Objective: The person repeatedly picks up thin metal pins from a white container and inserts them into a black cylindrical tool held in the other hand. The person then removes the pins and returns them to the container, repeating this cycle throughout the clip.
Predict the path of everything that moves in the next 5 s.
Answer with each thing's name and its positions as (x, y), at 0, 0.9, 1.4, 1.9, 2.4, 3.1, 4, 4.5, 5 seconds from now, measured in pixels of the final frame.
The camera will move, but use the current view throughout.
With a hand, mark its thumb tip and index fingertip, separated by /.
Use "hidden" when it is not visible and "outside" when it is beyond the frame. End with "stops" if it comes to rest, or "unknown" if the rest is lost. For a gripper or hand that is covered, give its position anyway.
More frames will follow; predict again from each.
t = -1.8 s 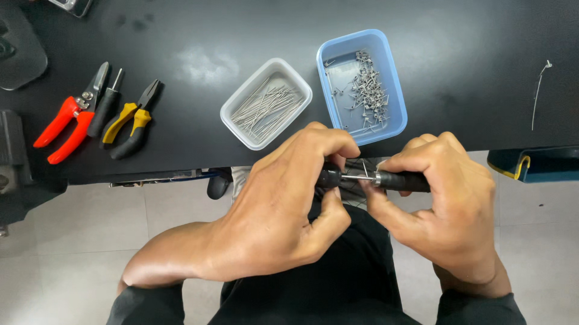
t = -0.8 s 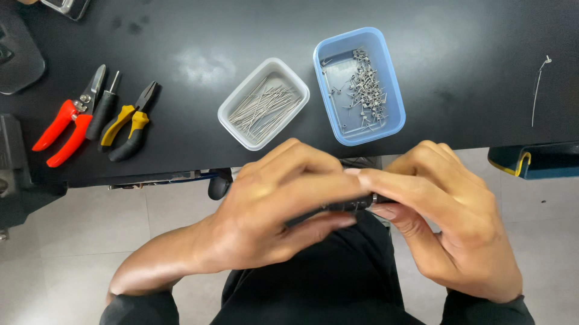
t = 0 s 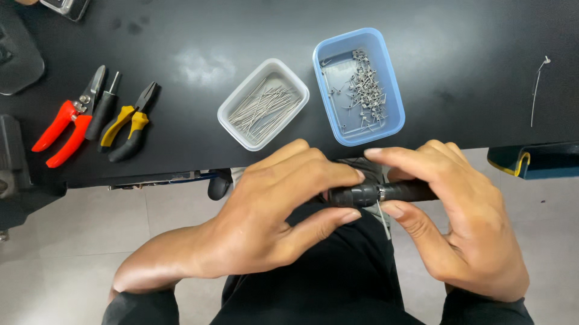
black-handled tool with thin steel rod: (405, 191) (413, 199) (408, 196) (411, 143) (377, 153) (384, 180) (389, 201) (394, 206) (398, 210)
black cylindrical winding tool: (353, 195) (351, 193) (348, 195) (317, 179) (290, 166) (339, 178) (357, 201) (360, 207) (365, 209)
thin metal pin: (383, 218) (377, 203) (372, 196) hidden hidden hidden hidden hidden hidden
thin metal pin: hidden hidden hidden hidden (341, 157) (358, 171) (365, 164) (370, 172) (374, 177)
left hand: (354, 217)/(355, 180) (362, 211)/(365, 194) (355, 213)/(366, 181) (264, 108)/(250, 112) (333, 160)/(328, 164) (342, 192)/(360, 148) (351, 185)/(331, 213) (355, 190)/(323, 217) (362, 197)/(346, 212)
right hand: (388, 204)/(376, 155) (386, 208)/(400, 182) (382, 206)/(385, 181) (392, 142)/(398, 131) (355, 159)/(373, 139) (352, 183)/(372, 167) (382, 195)/(366, 188) (392, 200)/(374, 193) (396, 201)/(383, 195)

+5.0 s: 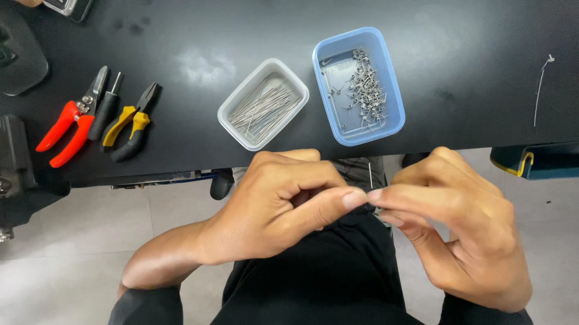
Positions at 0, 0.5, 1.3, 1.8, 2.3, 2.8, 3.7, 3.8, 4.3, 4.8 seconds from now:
black-handled tool with thin steel rod: (394, 209) (412, 191) (435, 139) (405, 138) (379, 139) (390, 174) (391, 188) (397, 190) (393, 199) (396, 197)
black cylindrical winding tool: (360, 209) (359, 209) (291, 135) (280, 148) (269, 161) (299, 192) (337, 184) (345, 186) (357, 194) (354, 199)
thin metal pin: (370, 176) (371, 180) (380, 123) hidden hidden hidden hidden hidden hidden hidden
thin metal pin: hidden hidden hidden hidden (329, 145) (352, 181) (366, 179) (364, 170) (372, 235) (377, 230)
left hand: (356, 197)/(342, 211) (359, 192)/(345, 221) (301, 147)/(302, 125) (266, 104)/(248, 111) (318, 157)/(312, 163) (345, 193)/(334, 194) (324, 147)/(346, 131) (324, 147)/(308, 191) (343, 198)/(363, 199) (360, 218)/(365, 177)
right hand: (392, 200)/(379, 194) (390, 199)/(372, 194) (413, 136)/(420, 124) (382, 138)/(389, 127) (356, 148)/(375, 123) (365, 181)/(376, 159) (360, 189)/(380, 171) (370, 186)/(389, 173) (381, 205)/(356, 174) (393, 201)/(370, 173)

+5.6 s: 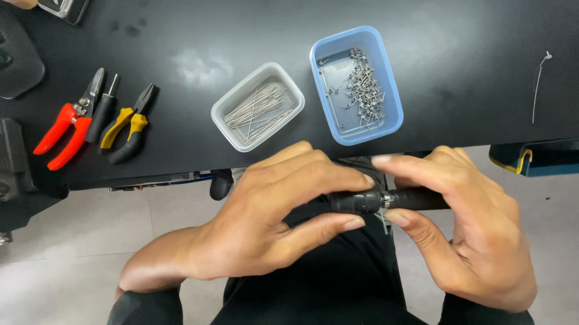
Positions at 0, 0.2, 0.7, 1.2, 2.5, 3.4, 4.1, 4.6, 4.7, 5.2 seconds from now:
black-handled tool with thin steel rod: (413, 199) (394, 208) (418, 197) (433, 141) (374, 172) (387, 188) (407, 190) (412, 199) (410, 203) (396, 212)
black cylindrical winding tool: (355, 200) (352, 203) (350, 198) (290, 140) (299, 177) (343, 182) (343, 207) (344, 209) (357, 199) (358, 208)
thin metal pin: (384, 221) (383, 214) (382, 198) (379, 124) hidden hidden hidden hidden hidden hidden
thin metal pin: hidden hidden hidden hidden (329, 198) (361, 165) (355, 169) (363, 177) (377, 171) (370, 180)
left hand: (357, 224)/(365, 185) (358, 228)/(365, 174) (360, 202)/(376, 189) (302, 153)/(303, 129) (343, 183)/(337, 184) (331, 148)/(316, 217) (342, 192)/(336, 208) (337, 189)/(313, 234) (352, 204)/(345, 202) (351, 199)/(327, 224)
right hand: (392, 211)/(389, 163) (394, 210)/(374, 182) (388, 207)/(398, 181) (412, 137)/(417, 127) (360, 181)/(359, 164) (367, 174)/(378, 171) (385, 197)/(356, 190) (392, 208)/(364, 200) (387, 209)/(396, 186) (391, 214)/(383, 197)

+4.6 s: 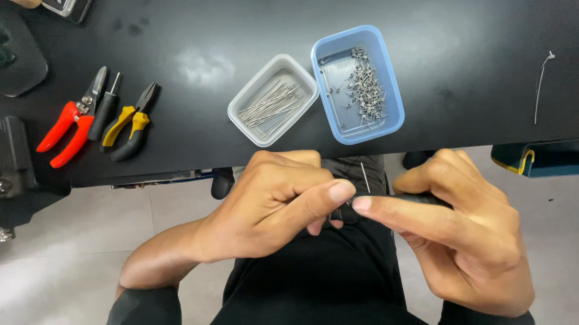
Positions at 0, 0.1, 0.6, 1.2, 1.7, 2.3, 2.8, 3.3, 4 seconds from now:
black-handled tool with thin steel rod: (414, 200) (412, 204) (398, 213) (423, 204) (416, 186) (403, 140) (396, 131) (372, 162) (389, 183)
black cylindrical winding tool: (346, 209) (360, 200) (361, 208) (355, 199) (340, 182) hidden hidden (298, 168) (319, 187)
thin metal pin: (365, 178) (380, 172) (373, 180) (383, 208) (368, 189) hidden hidden hidden hidden
thin metal pin: hidden hidden hidden hidden hidden hidden hidden (333, 195) (353, 188)
left hand: (340, 188)/(315, 233) (355, 204)/(347, 203) (354, 199)/(329, 224) (365, 223)/(373, 189) (348, 196)/(355, 178) (279, 103)/(275, 113) (272, 102)/(272, 103) (341, 181)/(333, 186) (341, 196)/(343, 182)
right hand: (394, 208)/(367, 201) (389, 209)/(399, 186) (393, 214)/(385, 198) (394, 215)/(410, 186) (393, 201)/(394, 173) (385, 140)/(389, 127) (375, 135)/(387, 115) (357, 173)/(358, 154) (350, 189)/(377, 171)

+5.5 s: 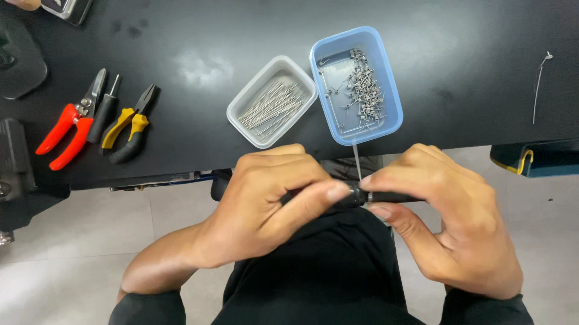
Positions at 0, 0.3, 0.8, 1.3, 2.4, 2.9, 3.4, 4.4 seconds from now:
black-handled tool with thin steel rod: (393, 197) (386, 194) (385, 202) (390, 202) (414, 140) (379, 137) (387, 174) (407, 189)
black cylindrical winding tool: (347, 198) (343, 195) (344, 198) (347, 198) hidden (279, 164) (298, 192) (358, 194)
thin metal pin: hidden hidden hidden hidden hidden (329, 146) (349, 183) (382, 231)
left hand: (339, 190)/(323, 205) (347, 208)/(351, 176) (350, 214)/(352, 169) (352, 217)/(359, 173) (272, 114)/(267, 98) (321, 150)/(318, 158) (340, 191)/(332, 192) (346, 196)/(363, 182)
right hand: (374, 203)/(370, 183) (380, 198)/(357, 171) (379, 199)/(358, 177) (388, 206)/(368, 177) (395, 141)/(402, 129) (357, 145)/(371, 120) (364, 183)/(373, 158) (385, 203)/(375, 138)

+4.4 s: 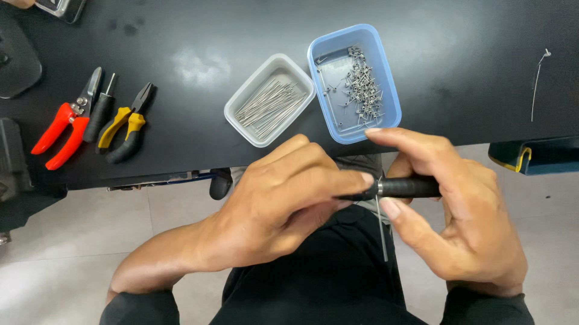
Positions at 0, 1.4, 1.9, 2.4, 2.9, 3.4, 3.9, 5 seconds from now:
black-handled tool with thin steel rod: (407, 188) (410, 195) (415, 194) (405, 186) (411, 143) (385, 147) (382, 174) (404, 182)
black cylindrical winding tool: (358, 192) (348, 195) (349, 190) (345, 184) (317, 175) (292, 167) (322, 170) (345, 184)
thin metal pin: (382, 229) (375, 203) (379, 189) (368, 189) hidden hidden hidden hidden
thin metal pin: hidden hidden hidden hidden hidden (345, 154) (352, 170) (372, 204)
left hand: (346, 194)/(364, 181) (354, 215)/(351, 190) (360, 211)/(368, 185) (350, 204)/(363, 170) (268, 100)/(254, 110) (336, 161)/(330, 170) (333, 182)/(343, 143) (354, 205)/(348, 178)
right hand: (385, 202)/(375, 137) (383, 206)/(392, 175) (383, 204)/(406, 176) (384, 199)/(386, 172) (391, 141)/(399, 131) (359, 153)/(377, 132) (346, 176)/(370, 160) (377, 193)/(384, 165)

